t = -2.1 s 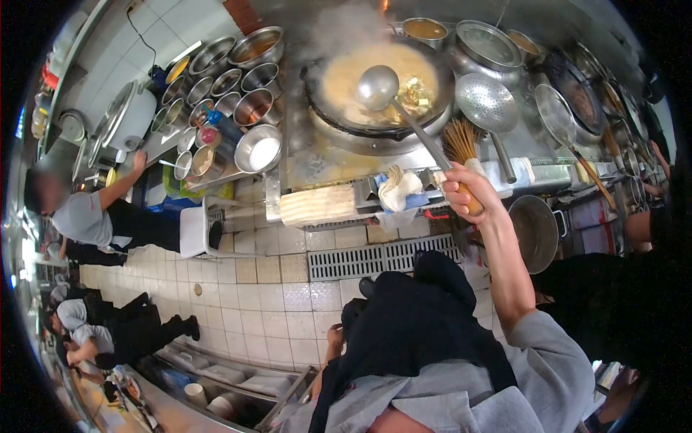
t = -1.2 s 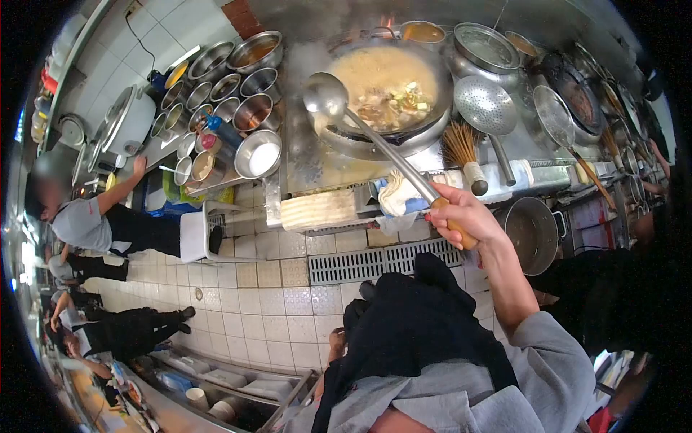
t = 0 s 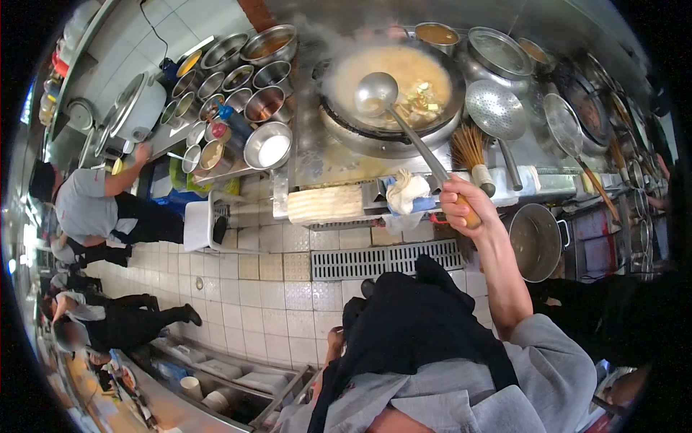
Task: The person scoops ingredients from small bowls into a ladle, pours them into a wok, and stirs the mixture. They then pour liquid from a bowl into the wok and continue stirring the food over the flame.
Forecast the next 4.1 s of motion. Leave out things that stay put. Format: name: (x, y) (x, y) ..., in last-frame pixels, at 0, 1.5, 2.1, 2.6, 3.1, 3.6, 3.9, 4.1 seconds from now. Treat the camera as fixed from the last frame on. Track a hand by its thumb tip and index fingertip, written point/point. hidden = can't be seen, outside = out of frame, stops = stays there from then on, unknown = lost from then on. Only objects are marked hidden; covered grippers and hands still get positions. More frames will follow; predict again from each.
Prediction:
long steel ladle with wooden handle: (403, 124) (404, 123) (391, 120) (439, 123) (422, 127) (401, 118) (448, 122) (452, 128)
right hand: (448, 184)/(447, 179) (442, 178)/(443, 175) (453, 209)/(442, 184) (470, 191)/(469, 176) (462, 189)/(458, 179) (462, 211)/(452, 184) (479, 202)/(480, 180) (485, 205)/(482, 187)

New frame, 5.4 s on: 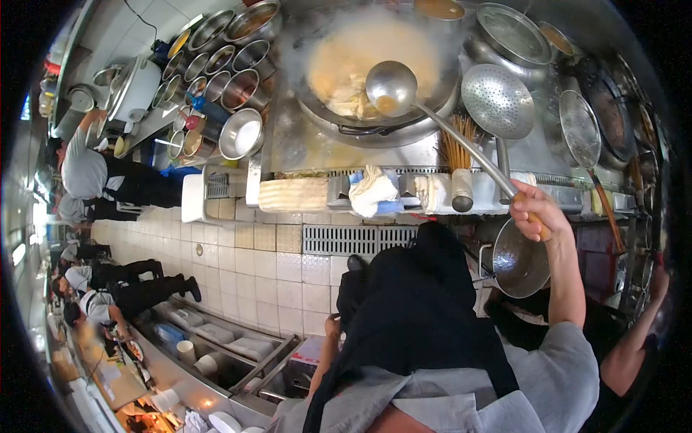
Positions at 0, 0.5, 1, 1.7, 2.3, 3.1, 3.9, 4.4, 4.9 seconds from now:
long steel ladle with wooden handle: (434, 117) (405, 112) (347, 116) (346, 119) (422, 110) (407, 116) (395, 115) (338, 124) (406, 114)
left hand: (342, 318)/(338, 312) (324, 302)/(322, 295) (306, 304)/(305, 297) (305, 290)/(305, 284) (317, 284)/(317, 278) (313, 290)/(313, 284) (311, 287)/(311, 282) (313, 293)/(313, 286) (315, 296)/(315, 289)
right hand: (518, 205)/(504, 182) (465, 205)/(460, 180) (412, 219)/(411, 192) (393, 253)/(401, 210) (441, 212)/(451, 182) (434, 216)/(442, 189) (424, 231)/(428, 195) (396, 256)/(396, 213) (430, 226)/(442, 193)

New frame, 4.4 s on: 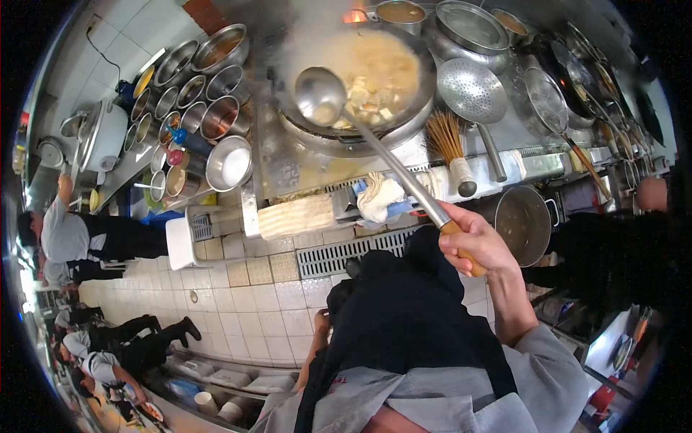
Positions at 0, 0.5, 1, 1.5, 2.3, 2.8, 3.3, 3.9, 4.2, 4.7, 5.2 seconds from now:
long steel ladle with wooden handle: (360, 128) (416, 112) (393, 114) (380, 125) (419, 128) (418, 129) (412, 128) (362, 132) (390, 117) (414, 113) (393, 121)
right hand: (445, 241)/(429, 204) (461, 209)/(459, 179) (448, 196)/(438, 177) (445, 212)/(432, 187) (481, 233)/(471, 199) (496, 214)/(480, 186) (494, 209)/(478, 186) (466, 232)/(442, 199) (467, 221)/(454, 185) (466, 199)/(460, 172) (462, 206)/(452, 180)

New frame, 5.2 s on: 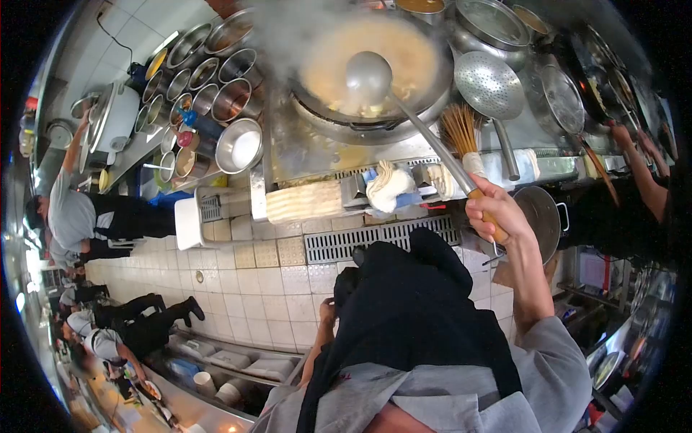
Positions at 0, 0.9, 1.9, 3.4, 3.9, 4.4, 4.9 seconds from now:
long steel ladle with wooden handle: (405, 109) (423, 119) (376, 116) (409, 106) (399, 110) (401, 121) (400, 120)
right hand: (472, 203)/(463, 174) (498, 225)/(486, 188) (457, 209)/(441, 180) (466, 203)/(459, 173) (473, 203)/(460, 178) (476, 218)/(464, 188) (468, 215)/(458, 185)

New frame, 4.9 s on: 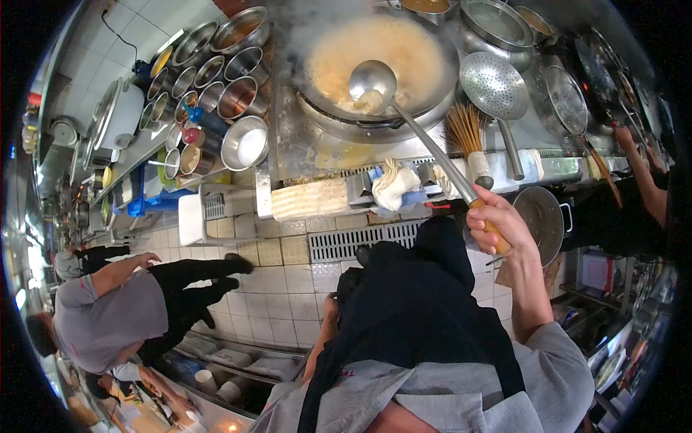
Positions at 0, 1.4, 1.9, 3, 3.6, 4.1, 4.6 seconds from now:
long steel ladle with wooden handle: (408, 118) (413, 121) (403, 118) (416, 50) (413, 83) (429, 94) (493, 41)
left hand: (339, 298)/(338, 291) (340, 302)/(340, 296) (337, 301)/(338, 293) (449, 227)/(442, 207) (449, 225)/(446, 211) stops
right hand: (474, 212)/(464, 183) (482, 236)/(474, 197) (472, 219)/(460, 186) (467, 123)/(464, 94) (484, 174)/(469, 140) (506, 181)/(497, 152) (512, 105)/(515, 85)

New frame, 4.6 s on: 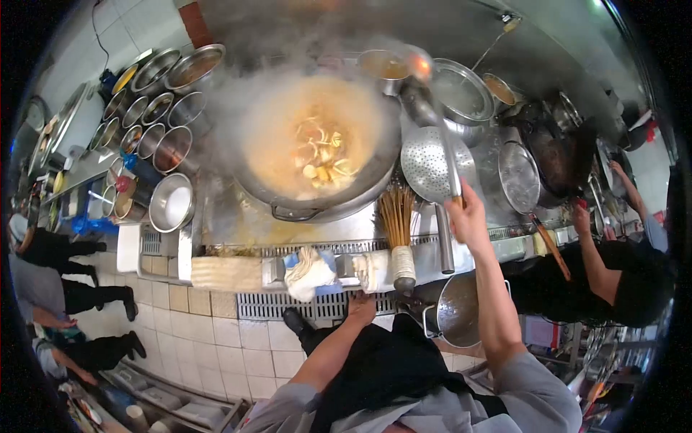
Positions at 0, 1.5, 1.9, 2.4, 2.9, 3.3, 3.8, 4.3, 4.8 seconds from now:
long steel ladle with wooden handle: (441, 124) (167, 223) (153, 238) (171, 213) (308, 137) (325, 178) (341, 185) (339, 182) (340, 171)
left hand: (372, 304)/(371, 293) (280, 373)/(275, 372) (274, 370)/(272, 369) (270, 365)/(267, 364) (271, 362)/(269, 360) (271, 357)/(271, 355) (268, 361)/(268, 357) (267, 374)/(267, 371) (270, 377)/(270, 374)
right hand: (449, 203)/(457, 176) (227, 294)/(220, 262) (206, 296)/(204, 276) (251, 293)/(233, 278) (342, 248)/(346, 207) (364, 281)/(369, 242) (375, 283)/(377, 248) (373, 283)/(377, 243) (377, 279)/(386, 239)

